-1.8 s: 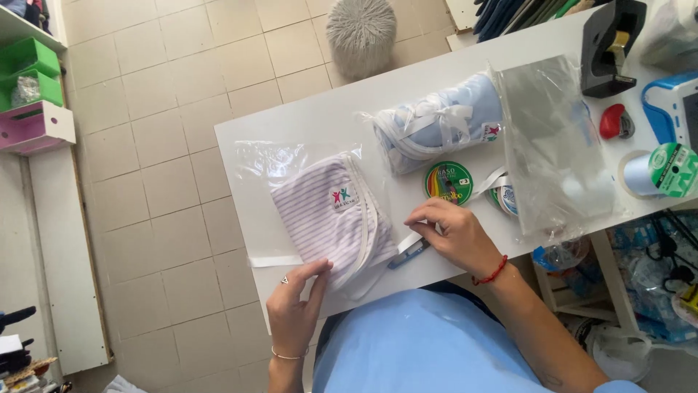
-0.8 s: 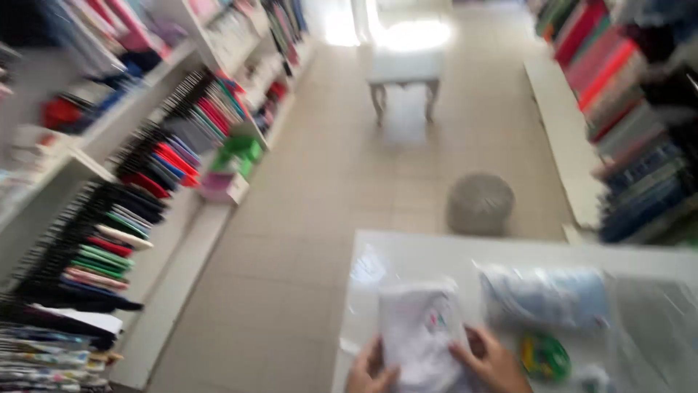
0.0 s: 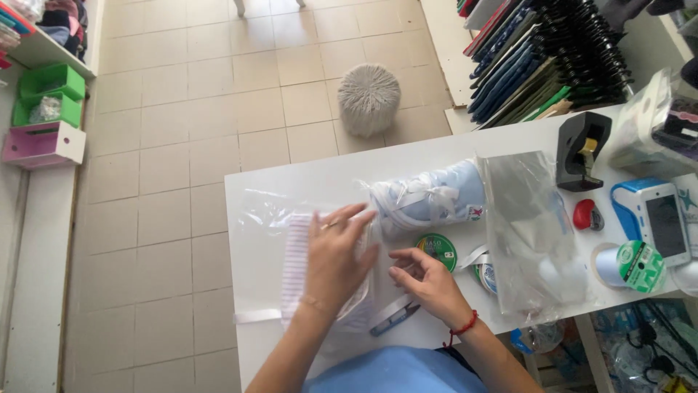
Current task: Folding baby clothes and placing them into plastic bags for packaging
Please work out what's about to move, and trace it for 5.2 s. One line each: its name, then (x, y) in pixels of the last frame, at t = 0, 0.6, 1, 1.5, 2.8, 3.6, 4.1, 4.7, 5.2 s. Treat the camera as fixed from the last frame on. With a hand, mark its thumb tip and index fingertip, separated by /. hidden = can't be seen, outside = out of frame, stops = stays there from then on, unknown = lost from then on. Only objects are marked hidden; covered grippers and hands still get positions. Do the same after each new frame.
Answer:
light blue baby blanket: (429, 198) (392, 173) (309, 267) (290, 301) (300, 292) (302, 296) (306, 296) (301, 295) (319, 296)
crinkled clear plastic bag: (426, 196) (392, 171) (307, 263) (288, 296) (307, 291) (310, 297) (313, 296) (309, 296) (332, 295)
white satin ribbon: (431, 194) (393, 175) (314, 281) (288, 312) (306, 293) (308, 295) (311, 295) (296, 295) hidden
left hand: (377, 246)/(375, 215) (384, 203)/(381, 183) (301, 296)/(309, 257) (294, 318)/(285, 266) (343, 315)/(322, 243) (347, 337)/(324, 244) (346, 335)/(324, 243) (317, 312)/(298, 249) (350, 277)/(317, 216)
right hand: (392, 271)/(389, 258) (428, 260)/(418, 250) (359, 294)/(350, 254) (340, 337)/(336, 299) (331, 281)/(338, 277) (331, 282)/(336, 278) (340, 296)/(341, 290) (354, 273)/(352, 280) (354, 234)/(354, 232)

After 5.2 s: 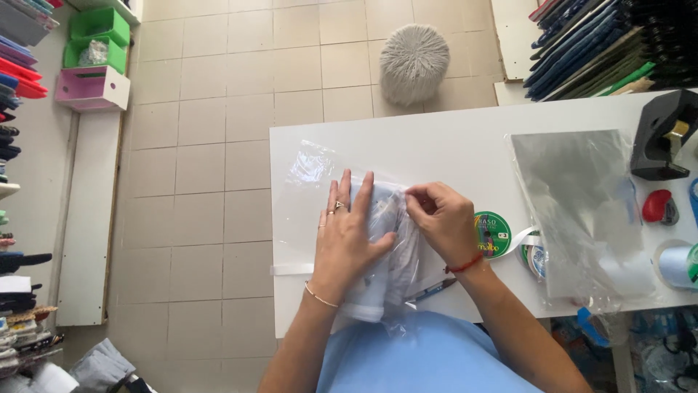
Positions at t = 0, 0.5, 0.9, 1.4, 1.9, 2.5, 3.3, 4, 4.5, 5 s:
light blue baby blanket: (369, 251) (361, 240) (342, 232) (348, 234) (352, 235) (355, 237) (353, 238) (357, 237) (351, 236) (354, 232)
crinkled clear plastic bag: (382, 251) (371, 241) (354, 234) (359, 236) (361, 237) (362, 239) (361, 243) (365, 243) (358, 241) (363, 238)
left hand: (397, 237)/(371, 170) (376, 253)/(343, 173) (356, 263)/(384, 191) (366, 268)/(404, 204) (371, 266)/(411, 208) (377, 264)/(413, 210) (413, 209)/(411, 202) (416, 211)/(416, 211) (415, 223)/(411, 218) (378, 200)/(377, 200)
right hand: (407, 194)/(406, 192) (402, 207)/(394, 201) (406, 246)/(402, 237) (415, 220)/(413, 219) (417, 232)/(411, 228) (411, 254)/(422, 248) (418, 238)/(428, 239) (439, 233)/(440, 229) (414, 249)/(418, 242) (425, 258)/(432, 262)

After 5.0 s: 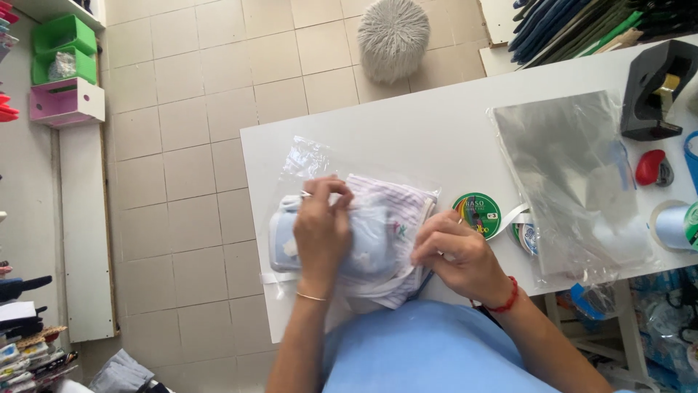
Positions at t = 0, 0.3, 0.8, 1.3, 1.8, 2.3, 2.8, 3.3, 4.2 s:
light blue baby blanket: (330, 238) (328, 239) (332, 239) (480, 222) (696, 201) (408, 272) (327, 262) (328, 252) (333, 268)
crinkled clear plastic bag: (344, 240) (340, 241) (326, 238) (368, 184) (511, 191) (526, 131) stops
white satin ribbon: hidden hidden (320, 227) (477, 221) outside (405, 258) (335, 264) (335, 248) (333, 261)
left hand: (352, 200)/(351, 201) (329, 194)/(335, 196) (273, 236)/(278, 247) (294, 171)/(278, 179) (463, 164)/(460, 145) (389, 280)/(407, 242) (344, 303)/(301, 226) (353, 286)/(295, 217) (314, 286)/(339, 252)
right hand: (407, 256)/(413, 260) (428, 255)/(431, 259) (384, 258)/(392, 216) (531, 236)/(549, 210) outside (475, 226)/(468, 189) (372, 260)/(371, 246) (415, 178)/(419, 189) (401, 224)/(409, 200)

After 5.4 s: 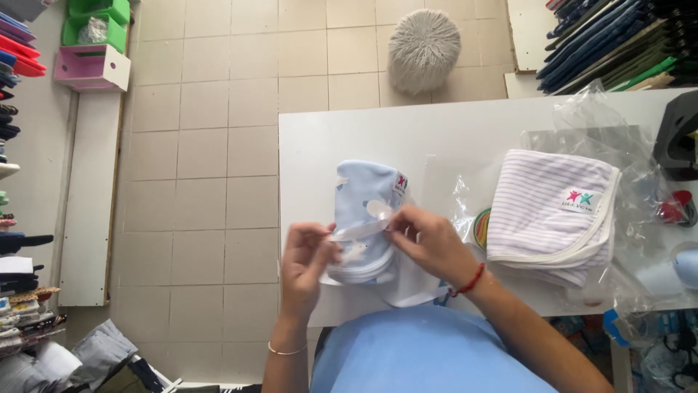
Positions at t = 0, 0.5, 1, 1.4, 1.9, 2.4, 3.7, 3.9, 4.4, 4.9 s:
light blue baby blanket: (366, 222) (365, 217) (364, 218) (331, 215) (322, 219) (345, 219) (342, 216) stops
white satin ribbon: (360, 230) (457, 237) (563, 245) (545, 245) stops
left hand: (329, 240)/(326, 234) (367, 248)/(363, 237) (373, 253)/(366, 213) (277, 240)/(284, 234) (325, 261)/(225, 228) (374, 242)/(377, 218) (369, 230)/(362, 195) (298, 231)/(276, 207) (305, 241)/(286, 239) (302, 238)/(280, 227)

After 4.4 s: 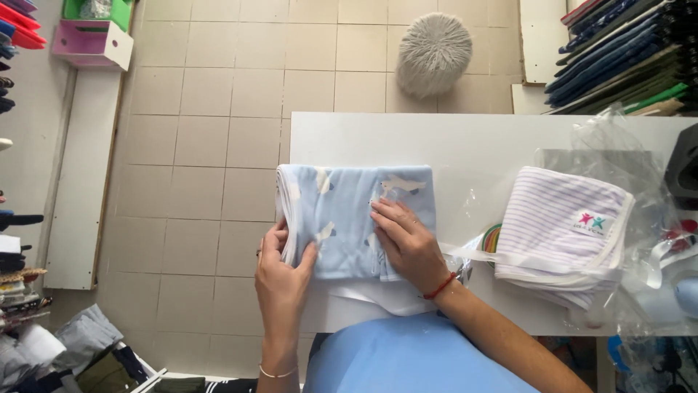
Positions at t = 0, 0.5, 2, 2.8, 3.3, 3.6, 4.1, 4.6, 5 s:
light blue baby blanket: (356, 222) (358, 221) (408, 224) (403, 224) (359, 219) (359, 224) (367, 228) (403, 226) (414, 229)
left hand: (314, 248)/(294, 244) (309, 244)/(286, 230) (411, 270)/(430, 256) (430, 247)/(426, 197) (322, 246)/(285, 205) (312, 250)/(279, 212) (323, 262)/(295, 227) (417, 274)/(424, 230) (423, 251)/(446, 224)
right hand: (376, 228)/(371, 215) (386, 228)/(381, 224) (427, 202)/(449, 175) (427, 221)/(452, 185) (378, 248)/(382, 221) (376, 248)/(392, 228) (431, 249)/(425, 198) (451, 210)/(432, 203) (445, 212)/(439, 201)

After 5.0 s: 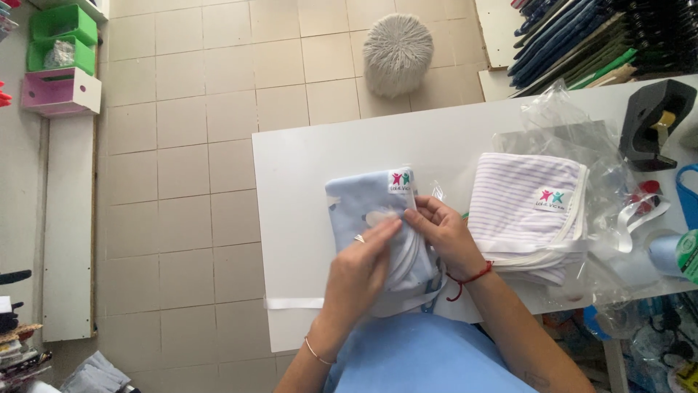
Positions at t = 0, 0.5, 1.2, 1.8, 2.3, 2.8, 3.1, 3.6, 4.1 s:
light blue baby blanket: (378, 231) (384, 228) (394, 219) (388, 221) (399, 231) (398, 228) (392, 233) (387, 247) (413, 282)
left hand: (387, 253)/(404, 224) (406, 242)/(405, 204) (420, 190)/(408, 161) (410, 156)/(397, 173) (409, 163)/(407, 171) (414, 181)/(383, 169) (377, 192)/(347, 179) (384, 241)/(351, 215) (436, 293)/(434, 252)
right hand: (408, 210)/(403, 200) (405, 233)/(423, 203) (416, 247)/(432, 203) (404, 228)/(426, 205) (423, 208)/(428, 199) (422, 210)/(437, 189) (417, 225)/(441, 193) (411, 272)/(419, 212) (444, 310)/(441, 276)

